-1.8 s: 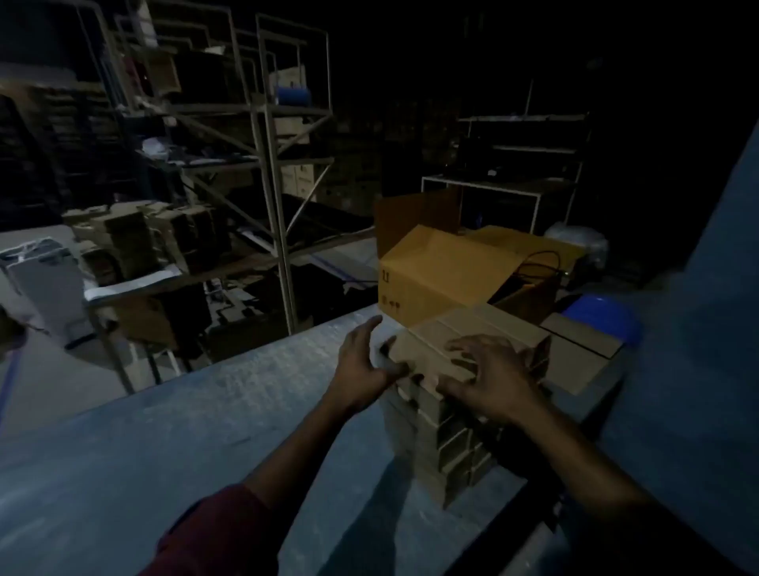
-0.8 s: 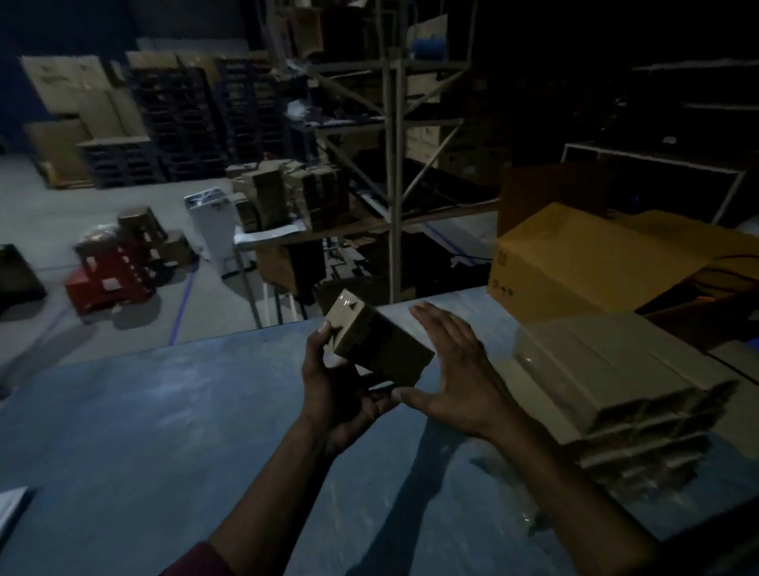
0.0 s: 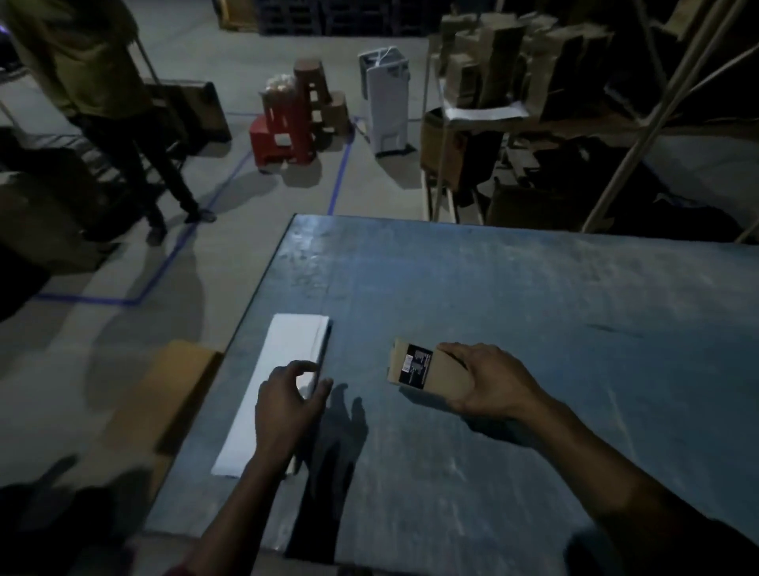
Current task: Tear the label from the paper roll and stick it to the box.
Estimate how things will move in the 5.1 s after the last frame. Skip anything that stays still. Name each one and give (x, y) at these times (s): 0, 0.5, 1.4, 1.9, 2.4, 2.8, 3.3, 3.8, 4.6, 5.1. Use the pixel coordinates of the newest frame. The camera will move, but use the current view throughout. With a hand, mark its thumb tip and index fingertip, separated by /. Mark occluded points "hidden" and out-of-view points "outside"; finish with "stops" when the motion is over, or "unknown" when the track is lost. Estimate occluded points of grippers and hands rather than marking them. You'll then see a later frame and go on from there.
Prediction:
small cardboard box with black sticker: (432, 372) (407, 387) (440, 385) stops
white folded strip of label paper: (275, 386) (275, 386) (285, 417) (281, 414) (284, 414) (285, 413) (286, 415) (293, 416) (290, 418) (291, 407)
white barcode shipping label: hidden hidden hidden hidden hidden hidden hidden (309, 357) (314, 368) (308, 373)
left hand: (331, 379)/(318, 370) (277, 479)/(260, 419) (265, 368)/(283, 374) (279, 364)/(298, 373) (292, 356)/(303, 376) (292, 364)/(300, 372) (292, 361)/(298, 379) (282, 364)/(294, 379) (264, 380)/(272, 392) (227, 384)/(245, 383)
right hand: (443, 406)/(437, 341) (408, 421)/(391, 355) (269, 384)/(289, 360) (261, 398)/(279, 369) (294, 390)/(282, 378) (284, 367)/(296, 349) (307, 369)/(293, 355) (324, 363)/(322, 349) (313, 391)/(313, 389) (350, 379)/(335, 378)

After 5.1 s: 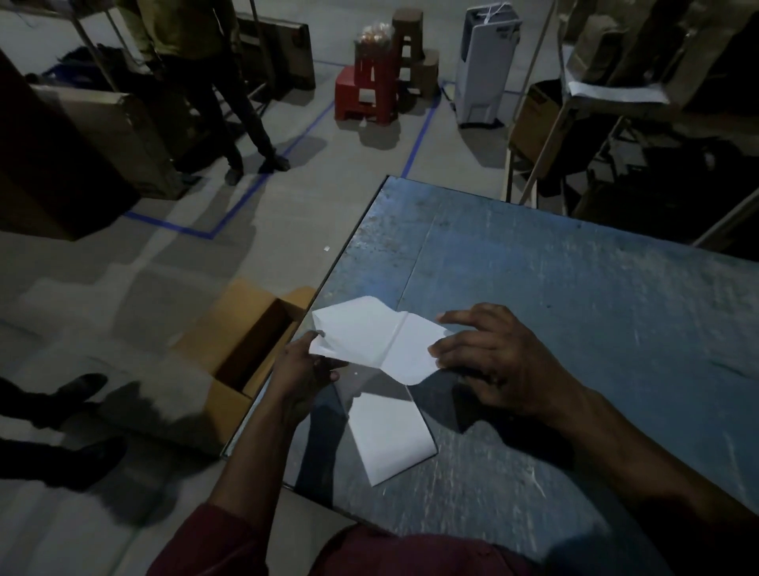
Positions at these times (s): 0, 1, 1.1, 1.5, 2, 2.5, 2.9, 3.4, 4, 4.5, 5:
small cardboard box with black sticker: (533, 390) (533, 390) (533, 390) (533, 390) (504, 383) (506, 380) (521, 389) (536, 383) stops
white folded strip of label paper: (370, 374) (414, 402) stops
white barcode shipping label: (414, 349) (507, 357) (525, 364) (535, 382) (554, 384) (539, 389) (537, 391) (534, 393) (534, 391) (531, 379) (538, 391)
left hand: (320, 339)/(337, 342) (463, 330)/(454, 312) (512, 369)/(510, 358) (517, 372)/(524, 370) (486, 358)/(472, 339) (498, 377)/(505, 364) (505, 379)/(506, 366) (518, 390)/(512, 362) (514, 401)/(513, 355) (518, 413)/(518, 355) (522, 381)/(499, 325)
right hand: (458, 365)/(443, 361) (528, 319)/(523, 314) (535, 327)/(533, 326) (579, 367)/(584, 348) (578, 382)/(595, 356) (561, 384)/(584, 361) (553, 388)/(581, 361) (554, 386)/(584, 359) (552, 388)/(586, 353) (518, 402)/(531, 355) (587, 399)/(595, 378)

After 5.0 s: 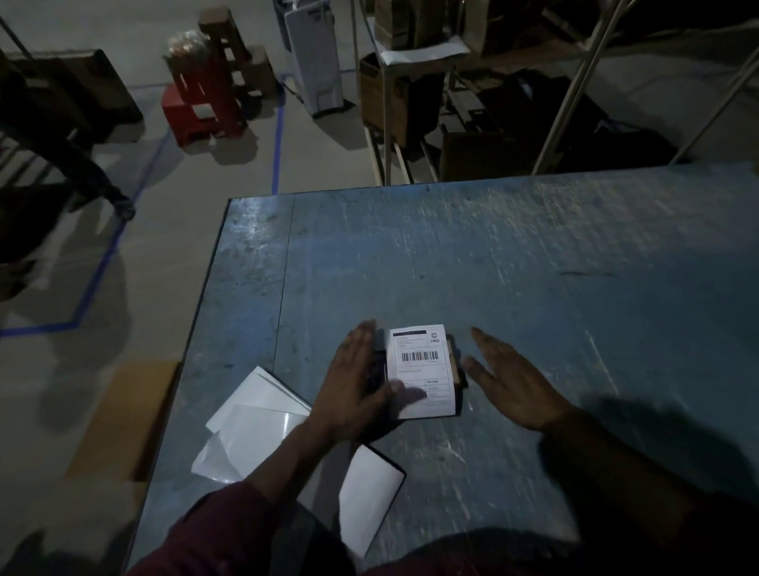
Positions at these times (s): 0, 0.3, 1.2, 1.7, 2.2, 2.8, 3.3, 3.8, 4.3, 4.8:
small cardboard box with black sticker: (413, 373) (408, 372) (415, 359) (415, 361) (402, 356) (397, 365) (395, 364) (423, 351) (428, 367) (436, 362)
white barcode shipping label: (421, 372) (420, 372) (429, 360) (430, 362) (418, 360) (417, 369) (414, 369) (443, 363) (445, 356) (444, 338)
left hand: (400, 372)/(371, 321) (402, 369)/(371, 354) (405, 373)/(376, 342) (403, 378)/(377, 343) (418, 355)/(355, 329) (377, 344)/(346, 338) (369, 337)/(350, 335) (379, 389)/(369, 309) (397, 379)/(392, 356) (415, 373)/(393, 320)
right hand: (463, 361)/(472, 332) (454, 312)/(439, 349) (432, 364)/(433, 318) (436, 364)/(435, 322) (424, 380)/(430, 321) (429, 332)/(426, 322) (435, 338)/(423, 325) (480, 297)/(448, 330) (472, 320)/(455, 336) (481, 318)/(468, 345)

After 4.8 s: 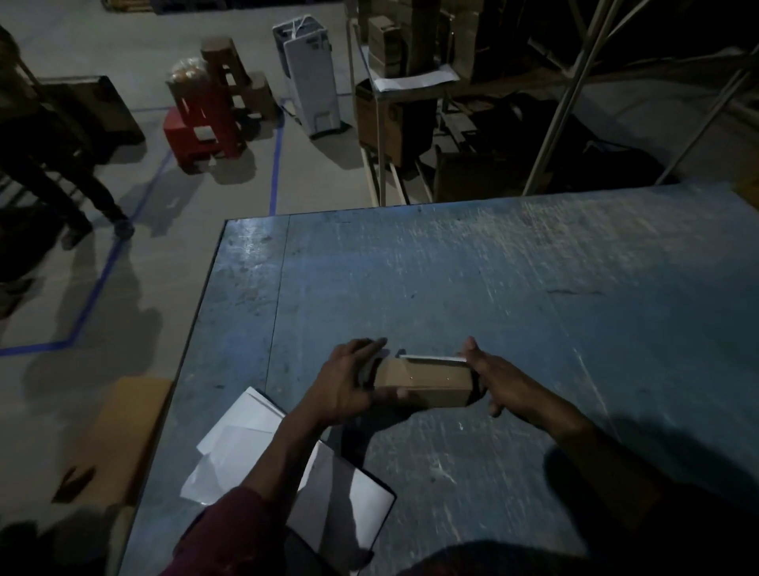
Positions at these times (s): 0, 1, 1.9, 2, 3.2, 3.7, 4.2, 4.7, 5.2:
small cardboard box with black sticker: (423, 381) (427, 383) (418, 385) (418, 383) (421, 389) (429, 410) (429, 419) (335, 334) (314, 336)
white barcode shipping label: (433, 357) (430, 371) (433, 376) (431, 374) (429, 383) (438, 408) (442, 418) (345, 338) (316, 339)
left hand: (405, 392)/(384, 339) (408, 391)/(412, 369) (423, 406)/(429, 385) (424, 405)/(428, 385) (420, 401)/(397, 360) (427, 433)/(405, 369) (429, 447)/(414, 397) (319, 358)/(287, 306) (307, 345)/(304, 336)
right hand: (468, 337)/(458, 363) (459, 399)/(439, 361) (469, 396)/(442, 373) (471, 392)/(444, 372) (462, 404)/(453, 402) (454, 416)/(436, 370) (471, 429)/(459, 373) (344, 362)/(354, 309) (344, 347)/(361, 350)

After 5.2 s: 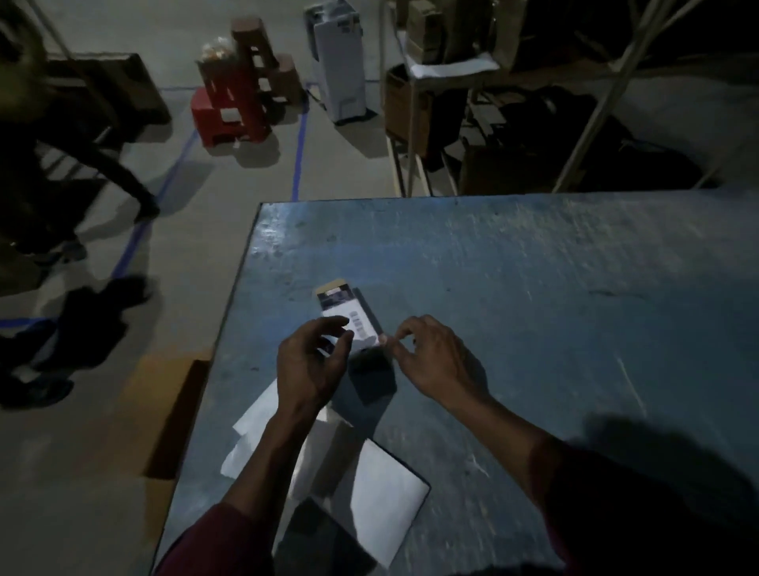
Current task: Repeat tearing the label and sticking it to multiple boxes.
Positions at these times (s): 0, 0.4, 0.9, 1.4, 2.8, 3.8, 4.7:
small cardboard box with black sticker: hidden outside outside outside (534, 412) (491, 403) (491, 403)
left hand: (348, 333)/(345, 323) (645, 364)/(641, 358) outside outside (503, 418)/(493, 432) (261, 424)/(232, 418) (321, 491)/(320, 443)
right hand: (384, 337)/(400, 341) (699, 378)/(706, 384) outside outside (526, 343)/(519, 348) (346, 430)/(340, 405) (330, 361)/(313, 370)

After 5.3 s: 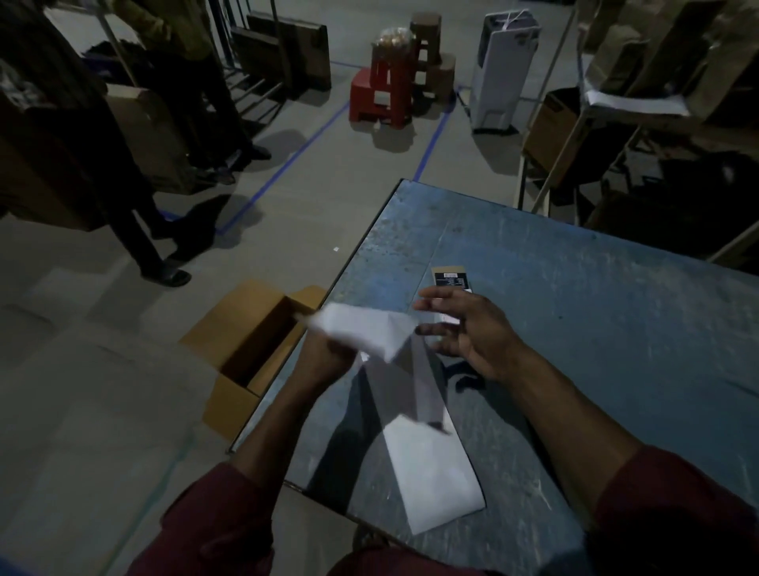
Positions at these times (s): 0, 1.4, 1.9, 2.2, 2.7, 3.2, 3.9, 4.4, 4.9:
white folded strip of label paper: (406, 404) (390, 378) (391, 381) (393, 384) (396, 393) (393, 391) (395, 393) (382, 402) (369, 419)
left hand: (357, 320)/(387, 305) (338, 281)/(350, 286) (345, 288)/(354, 290) (339, 292)/(330, 279) (334, 308)/(338, 301) (330, 303)/(330, 298) (335, 303)/(335, 293) (326, 299)/(327, 291) (331, 301)/(324, 298)
right hand: (432, 307)/(420, 297) (365, 296)/(359, 273) (366, 295)/(360, 290) (357, 307)/(357, 290) (355, 319)/(353, 308) (355, 306)/(359, 303) (356, 310)/(343, 301) (368, 302)/(362, 303) (383, 323)/(370, 311)

